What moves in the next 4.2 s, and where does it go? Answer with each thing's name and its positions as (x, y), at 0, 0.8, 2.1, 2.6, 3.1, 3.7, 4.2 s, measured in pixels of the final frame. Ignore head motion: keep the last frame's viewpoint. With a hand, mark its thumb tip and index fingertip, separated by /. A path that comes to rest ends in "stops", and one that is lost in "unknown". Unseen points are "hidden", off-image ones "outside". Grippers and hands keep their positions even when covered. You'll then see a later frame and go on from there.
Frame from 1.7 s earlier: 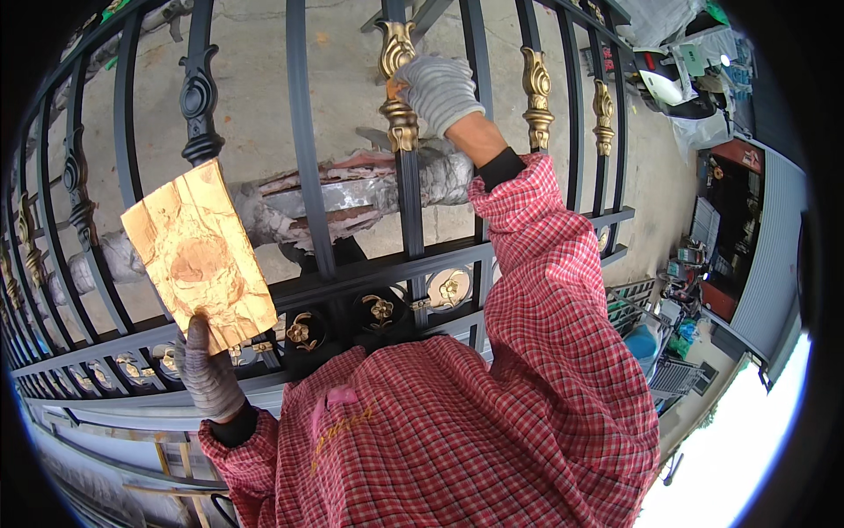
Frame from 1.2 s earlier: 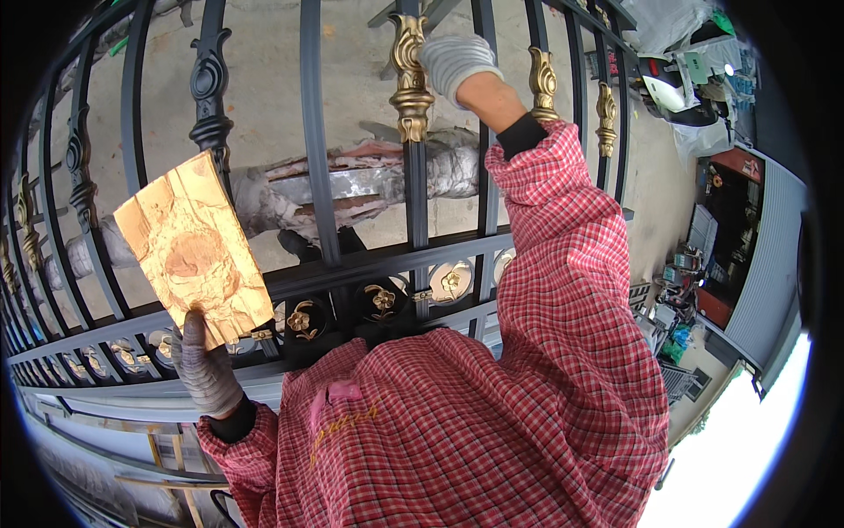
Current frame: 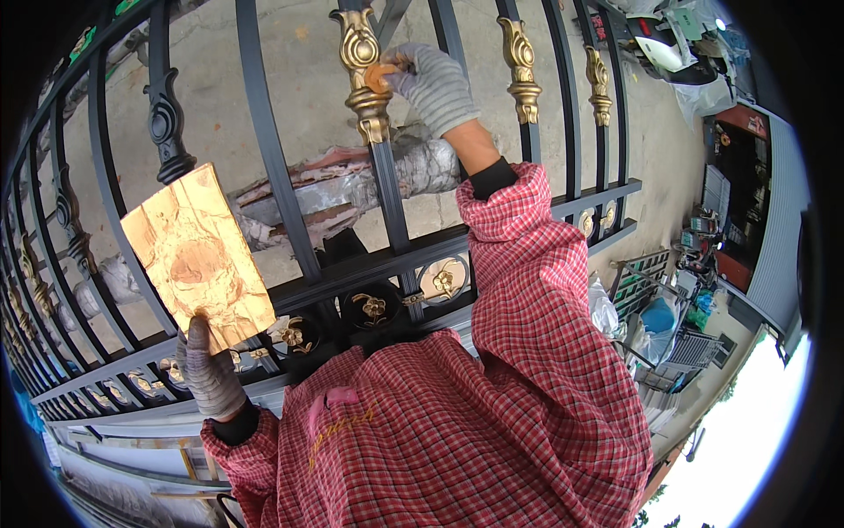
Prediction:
gold-coated cardboard palette: (198, 259) (181, 299) (177, 284) (184, 243) (201, 226) (204, 246) (217, 264)
small orange sponge: (380, 77) (300, 20) (401, 27) (379, 44) (381, 75) (383, 41) (378, 70)
left hand: (192, 327)/(195, 295) (183, 354)/(188, 326) (177, 348)/(185, 317) (185, 318)/(183, 282) (201, 301)/(198, 266) (207, 320)/(199, 278) (222, 352)/(208, 299)
right hand: (387, 78)/(392, 64) (317, 5)/outside (392, 27)/(404, 16) (384, 52)/(397, 41) (379, 79)/(387, 71) (377, 41)/(388, 38) (375, 74)/(386, 61)

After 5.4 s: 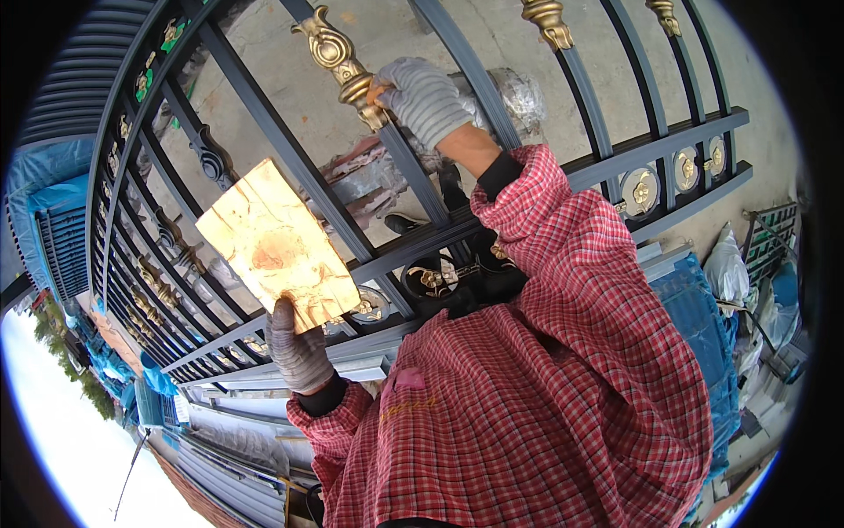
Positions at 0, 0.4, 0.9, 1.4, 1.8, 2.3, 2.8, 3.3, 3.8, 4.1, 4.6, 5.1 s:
gold-coated cardboard palette: (277, 247) (274, 256) (277, 272) (281, 279) (283, 280) (276, 286) (270, 269) (261, 254) (265, 231) (270, 220) (278, 214) (314, 206)
small orange sponge: (377, 94) (390, 99) (381, 110) (304, 59) (360, 69) (375, 46) (338, 29) (342, 24) (367, 60) (360, 51) (322, 20) (306, 165)
left hand: (280, 307)/(285, 275) (276, 316)/(281, 282) (280, 325)/(286, 292) (283, 331)/(288, 302) (287, 329)/(291, 301) (279, 331)/(287, 303) (268, 317)/(279, 289) (261, 308)/(271, 279) (264, 289)/(272, 260) (270, 281)/(275, 251) (280, 269)/(286, 242) (303, 268)/(315, 244)
right hand: (388, 89)/(389, 77) (397, 104)/(395, 91) (396, 110)/(397, 97) (338, 77)/(336, 71) (364, 65)/(362, 53) (376, 46)/(376, 40) (332, 31)/(334, 20) (346, 23)/(355, 7) (365, 62)/(380, 54) (355, 56)/(368, 50) (327, 18)/(340, 14) (323, 169)/(311, 146)

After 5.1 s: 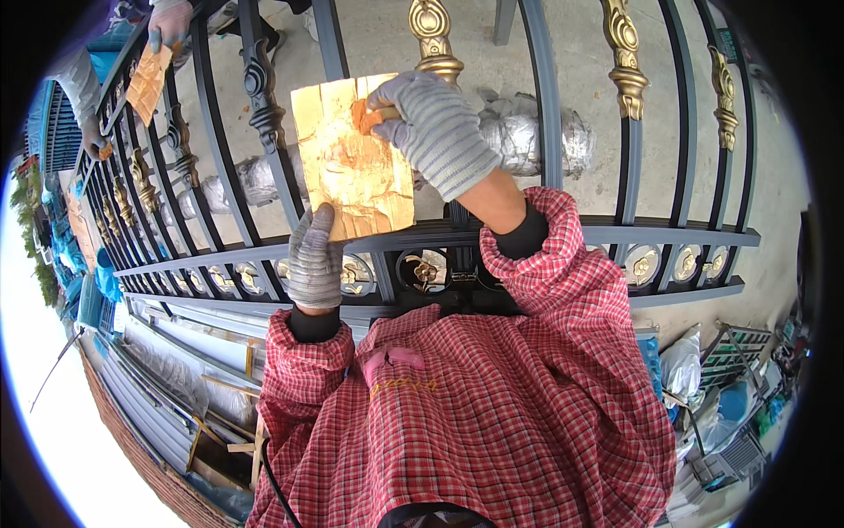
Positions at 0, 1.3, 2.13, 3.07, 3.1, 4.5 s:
gold-coated cardboard palette: (352, 157) (228, 243) (227, 220) (218, 211) (216, 209) (214, 204)
small orange sponge: (365, 116) (306, 103) (317, 60) (289, 73) (290, 65) (293, 123)
left hand: (321, 211)/(335, 192) (234, 280)/(243, 258) (223, 252)/(238, 234) (215, 244)/(226, 230) (214, 244)/(224, 230) (213, 242)/(218, 230)
right hand: (378, 127)/(377, 102) (318, 103)/(321, 87) (319, 65)/(321, 50) (293, 70)/(290, 59) (292, 66)/(290, 54) (301, 122)/(296, 113)

